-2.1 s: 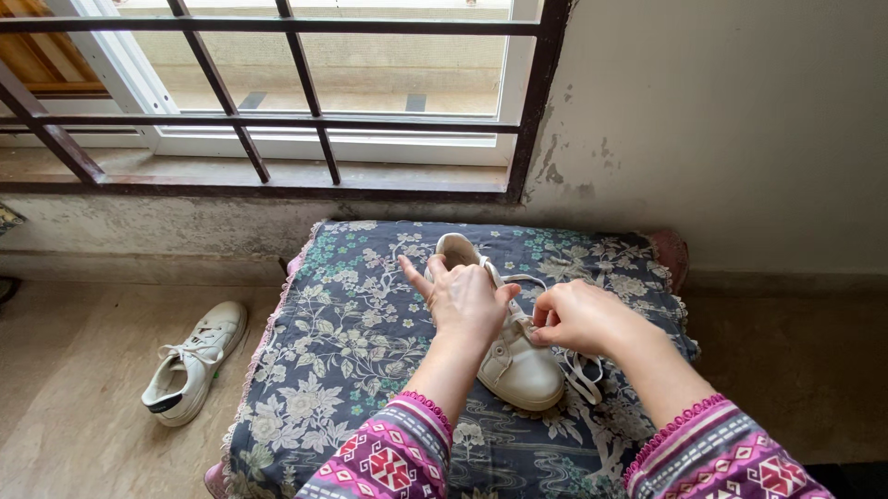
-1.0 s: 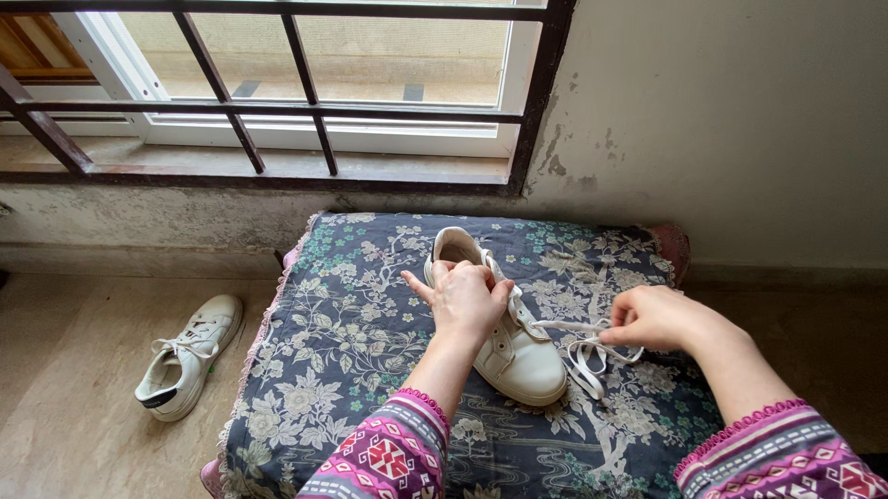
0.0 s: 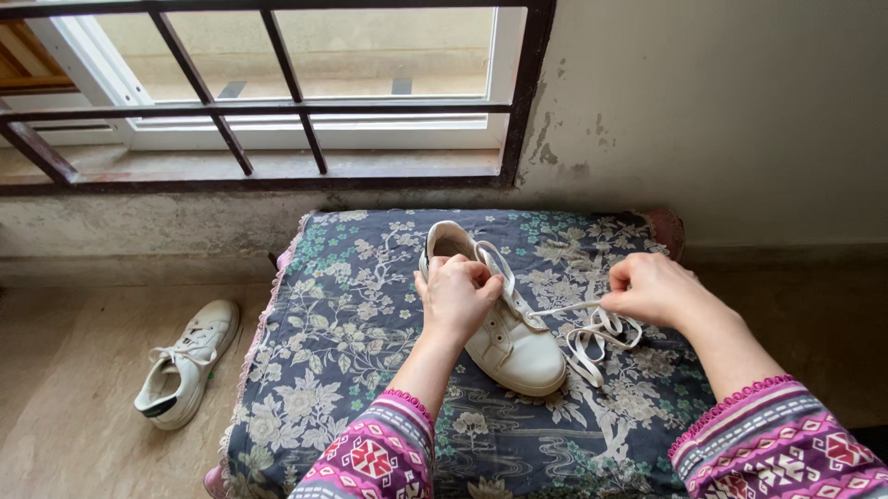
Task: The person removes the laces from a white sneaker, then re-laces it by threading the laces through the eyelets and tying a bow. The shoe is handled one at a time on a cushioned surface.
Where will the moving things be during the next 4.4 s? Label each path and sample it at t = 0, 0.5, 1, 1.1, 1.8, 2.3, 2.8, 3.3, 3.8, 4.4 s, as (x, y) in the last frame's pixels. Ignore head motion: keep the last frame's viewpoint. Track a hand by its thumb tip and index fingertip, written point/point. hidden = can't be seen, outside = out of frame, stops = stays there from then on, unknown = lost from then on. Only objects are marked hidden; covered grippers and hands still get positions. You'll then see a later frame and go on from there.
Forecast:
white sneaker with black flower charm: (502, 323) (502, 319) (502, 320) (502, 318) (503, 322) (502, 321) (502, 318) (500, 317) (502, 315) (503, 343)
white shoelace: (597, 337) (584, 350) (596, 337) (596, 336) (583, 353) (584, 347) (595, 334) (582, 350) (604, 324) (606, 327)
left hand: (500, 279)/(490, 284) (503, 277)/(491, 278) (500, 281)/(491, 277) (501, 280)/(492, 277) (507, 289)/(487, 240) (502, 272)/(477, 245) (498, 280)/(480, 248) (498, 281)/(484, 248) (500, 279)/(483, 247) (533, 247)/(536, 252)
right hand: (611, 304)/(625, 302) (534, 325)/(548, 315) (583, 303)/(598, 302) (593, 302)/(613, 305) (539, 325)/(543, 312) (554, 315)/(568, 312) (585, 295)/(600, 292) (538, 314)/(547, 307) (601, 266)/(608, 287) (573, 271)/(575, 278)

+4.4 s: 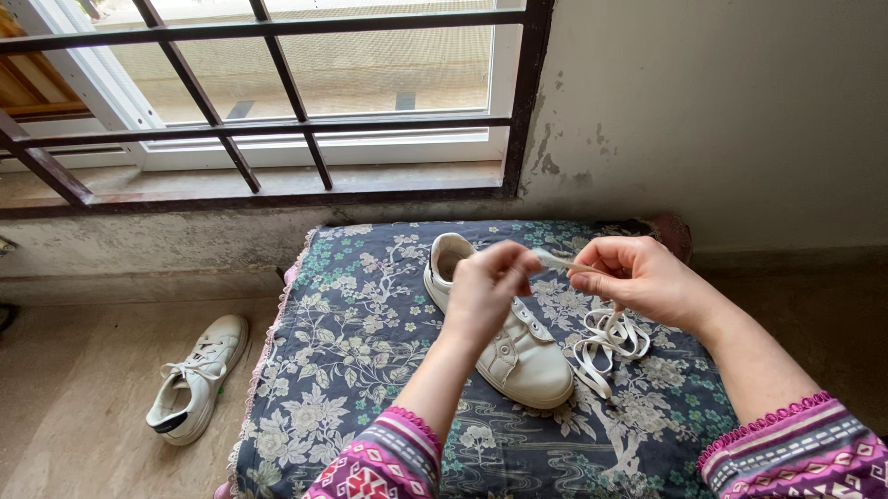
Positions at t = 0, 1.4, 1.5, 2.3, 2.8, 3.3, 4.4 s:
white shoelace: (608, 334) outside outside (646, 280) (561, 370) (619, 348) (634, 337)
left hand: (533, 256)/(536, 260) (460, 360)/(488, 298) (499, 365)/(499, 295) (311, 268)/(328, 261) (537, 290)/(548, 303) (568, 337)/(572, 377) (500, 280)/(499, 331)
right hand: (573, 279)/(576, 285) (634, 312)/(602, 291) (597, 331)/(568, 311) (709, 271)/(679, 266) (587, 258)/(566, 231) (656, 262)/(652, 247) (677, 246)/(666, 246)

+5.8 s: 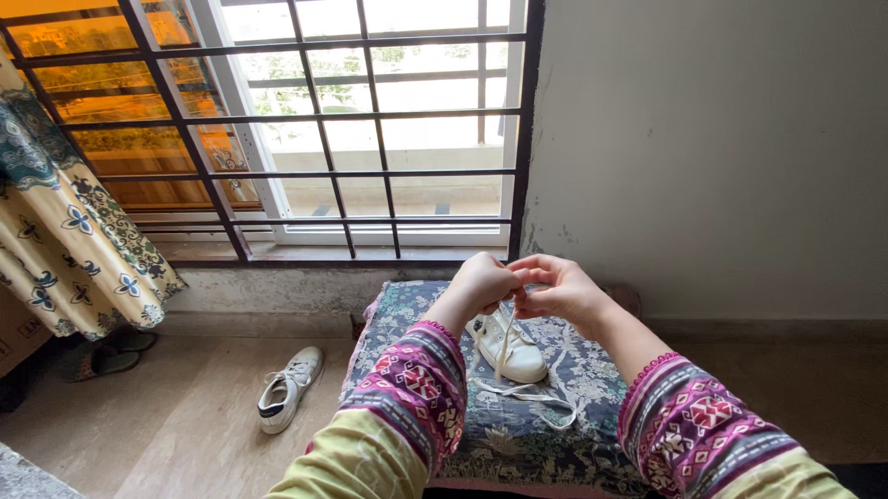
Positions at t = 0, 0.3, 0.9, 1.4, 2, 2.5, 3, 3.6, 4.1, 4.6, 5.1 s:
white shoelace: (511, 363) (520, 363) (529, 359) (519, 371) (526, 374) (532, 377) (533, 361) (527, 244) (560, 247) (557, 258) (568, 252)
left hand: (526, 273)/(517, 293) (507, 261)/(507, 279) (498, 243)/(518, 270) (512, 272)/(521, 273) (480, 256)/(520, 282) (483, 242)/(522, 273) (545, 252)/(559, 277) (446, 252)/(442, 276) (386, 241)/(389, 259) (364, 253)/(366, 252) (367, 243)/(372, 224)
right hand: (516, 298)/(511, 272) (507, 282)/(499, 268) (526, 274)/(508, 261) (518, 278)/(504, 263) (520, 286)/(513, 280) (516, 269)/(513, 265) (554, 238)/(556, 236) (668, 222)/(670, 223) (748, 237)/(753, 247) (766, 250)/(771, 262) (781, 255)/(783, 265)

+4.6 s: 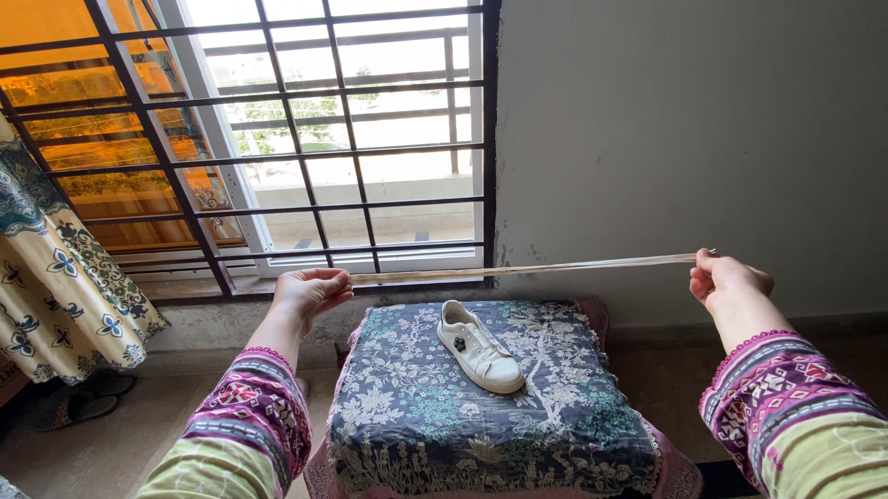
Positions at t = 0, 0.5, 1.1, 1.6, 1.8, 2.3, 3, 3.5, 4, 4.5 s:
white sneaker with black flower charm: (479, 348) (479, 348) (479, 348) (479, 348) (479, 348) (479, 348) (477, 335) (485, 331) (487, 332) (475, 323)
white shoelace: (520, 269) (529, 263) (528, 290) (545, 350) (543, 391) (555, 421) (554, 413) (554, 415) (555, 406) (552, 400)
left hand: (344, 275)/(346, 274) (345, 266)/(350, 248) (354, 269)/(363, 286) (406, 328)/(408, 321) (444, 360)/(446, 355) (463, 327)/(453, 331) (468, 310)/(453, 315) (464, 312)/(470, 317) (486, 320)/(481, 320) (494, 309)/(489, 310)
right hand: (702, 250)/(707, 261) (716, 254)/(718, 263) (711, 272)/(707, 276) (662, 267)/(662, 269) (601, 265)/(599, 269) (528, 318)/(529, 321) (503, 330)/(503, 335) (509, 327)/(510, 332) (511, 335)/(515, 341) (511, 335)/(512, 341)

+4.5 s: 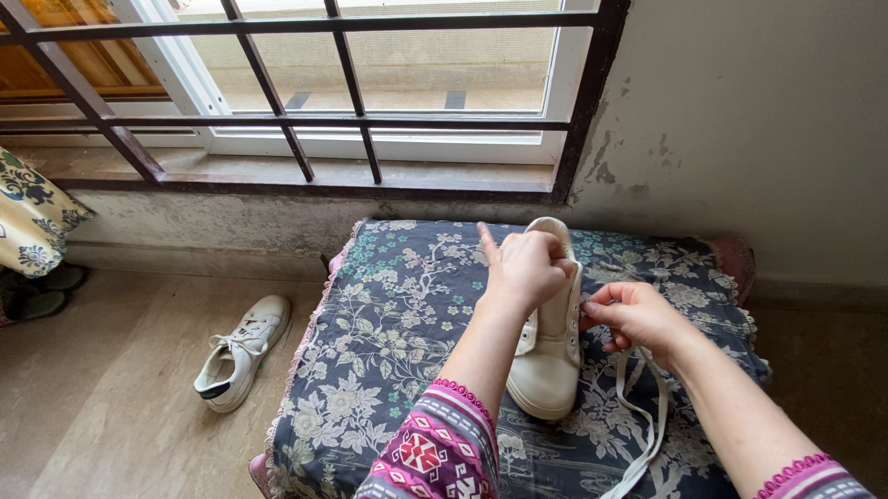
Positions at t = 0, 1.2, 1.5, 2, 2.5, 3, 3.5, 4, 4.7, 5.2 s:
white sneaker with black flower charm: (549, 327) (564, 321) (564, 321) (564, 321) (564, 321) (564, 321) (564, 321) (574, 306) stops
white shoelace: (649, 423) (638, 405) (636, 396) (630, 397) (637, 428) (639, 437) (636, 449) (638, 449) (639, 448) (627, 431)
left hand: (571, 268)/(561, 266) (580, 277)/(581, 280) (572, 295)/(572, 300) (569, 282)/(574, 286) (477, 216)/(482, 229) (466, 291)/(451, 289) (554, 308)/(552, 308) (567, 319)/(579, 322) (583, 323)/(585, 318) (539, 274)/(539, 276)
right hand: (588, 303)/(588, 311) (588, 286)/(585, 286) (588, 298)/(583, 299) (593, 280)/(586, 284) (638, 285)/(629, 276) (619, 320)/(614, 309) (603, 327)/(619, 325) (599, 326)/(611, 324) (596, 325)/(608, 317) (601, 336)/(599, 311)

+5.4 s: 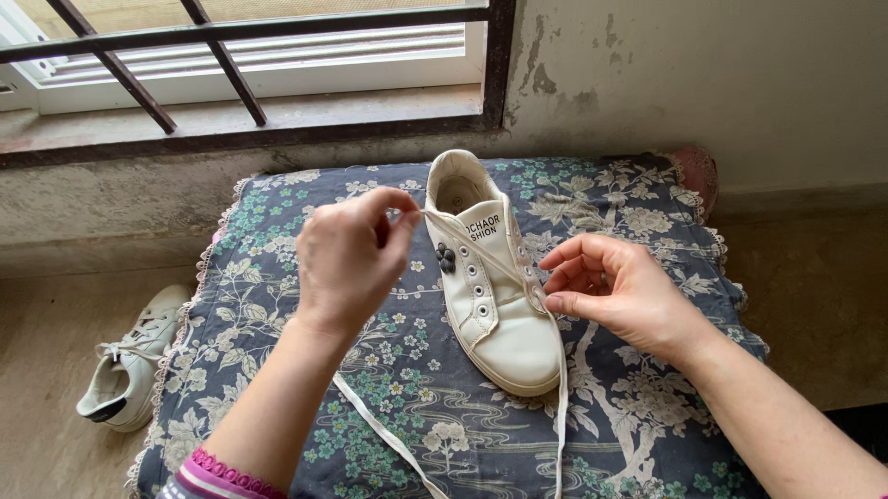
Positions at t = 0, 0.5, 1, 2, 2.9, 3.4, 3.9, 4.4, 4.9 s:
white shoelace: (561, 402) (551, 389) (546, 384) (547, 381) (554, 376) (553, 378) (545, 373) (537, 380) (536, 381)
left hand: (412, 210)/(413, 216) (489, 266)/(482, 247) (481, 249)/(488, 249) (496, 285)/(493, 270) (407, 200)/(404, 209) (491, 271)/(497, 251) (467, 236)/(471, 226) (414, 183)/(411, 200) (496, 281)/(501, 261)
right hand: (549, 300)/(544, 270) (553, 276)/(548, 281) (540, 286)/(547, 282) (543, 290)/(555, 290) (547, 294)/(553, 285) (550, 294)/(551, 289) (548, 295)/(550, 291) (551, 290)/(555, 306) (537, 311)/(553, 330)

